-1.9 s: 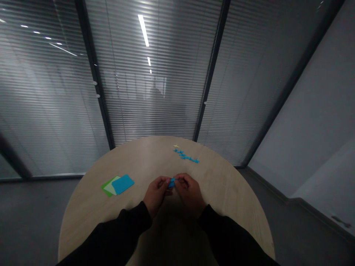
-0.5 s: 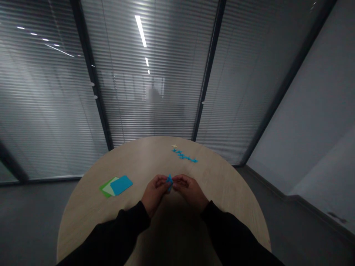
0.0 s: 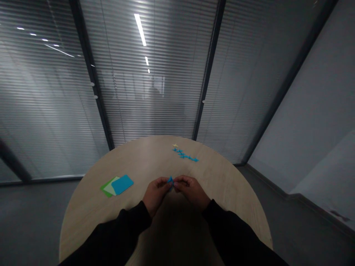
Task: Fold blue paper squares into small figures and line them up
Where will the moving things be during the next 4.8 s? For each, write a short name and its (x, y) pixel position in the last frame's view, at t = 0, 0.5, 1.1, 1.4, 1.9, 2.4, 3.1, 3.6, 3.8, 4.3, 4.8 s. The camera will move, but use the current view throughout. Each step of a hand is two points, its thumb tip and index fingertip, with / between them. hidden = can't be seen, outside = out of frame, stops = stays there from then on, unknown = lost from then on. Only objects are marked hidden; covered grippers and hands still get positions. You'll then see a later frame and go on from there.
folded blue paper: (171, 181) (171, 180) (170, 179) (172, 180) (172, 185) (173, 188) stops
right hand: (173, 184)/(173, 184) (173, 184)/(173, 186) (172, 184)/(172, 186) (173, 185)/(175, 188) (173, 186)/(174, 188) (172, 188)/(176, 190) (172, 188)/(175, 190) (173, 191)/(176, 192) (172, 191)/(175, 193) (172, 190)/(175, 193) (170, 189)/(171, 192)

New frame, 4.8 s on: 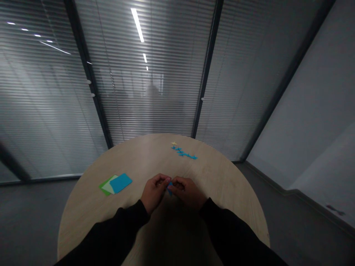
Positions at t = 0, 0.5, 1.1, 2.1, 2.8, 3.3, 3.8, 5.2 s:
folded blue paper: (170, 188) (171, 183) (172, 177) (174, 180) (173, 181) (172, 180) (172, 184) (171, 180)
right hand: (168, 187)/(170, 190) (170, 182)/(171, 188) (172, 179)/(173, 182) (172, 179)/(173, 184) (174, 178)/(174, 181) (176, 178)/(178, 184) (174, 181)/(176, 186) (171, 187)/(170, 185)

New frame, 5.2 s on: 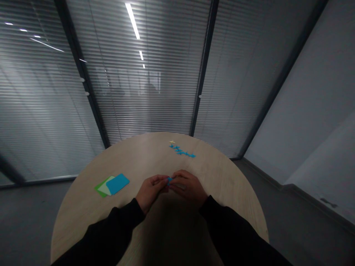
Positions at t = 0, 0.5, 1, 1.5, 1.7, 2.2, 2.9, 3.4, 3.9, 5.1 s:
right hand: (170, 186)/(168, 184) (171, 185)/(170, 184) (171, 184)/(171, 184) (171, 182)/(170, 182) (171, 182)/(171, 182) (172, 182)/(171, 182) (172, 180)/(173, 178) stops

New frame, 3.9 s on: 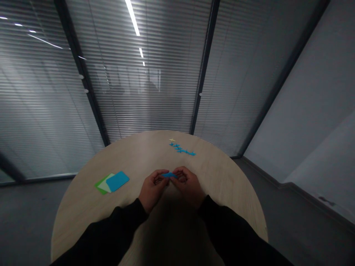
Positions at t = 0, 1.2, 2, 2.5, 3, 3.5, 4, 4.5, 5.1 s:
left hand: (169, 178)/(168, 172) (171, 177)/(170, 179) (171, 177)/(171, 180) (169, 175)/(169, 180) (170, 175)/(170, 180) (169, 175)/(170, 179) (171, 177)/(170, 182) (173, 179)/(173, 183) (170, 176)/(170, 176)

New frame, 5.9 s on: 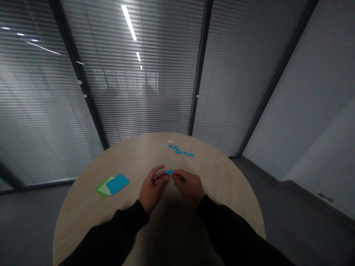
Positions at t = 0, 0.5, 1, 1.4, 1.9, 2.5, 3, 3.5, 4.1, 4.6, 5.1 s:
left hand: (168, 177)/(164, 167) (168, 178)/(168, 174) (169, 178)/(169, 177) (168, 179)/(168, 178) (169, 180)/(167, 180) (170, 179)/(166, 178) (170, 178)/(163, 173) (170, 177)/(169, 180) (171, 179)/(171, 177) stops

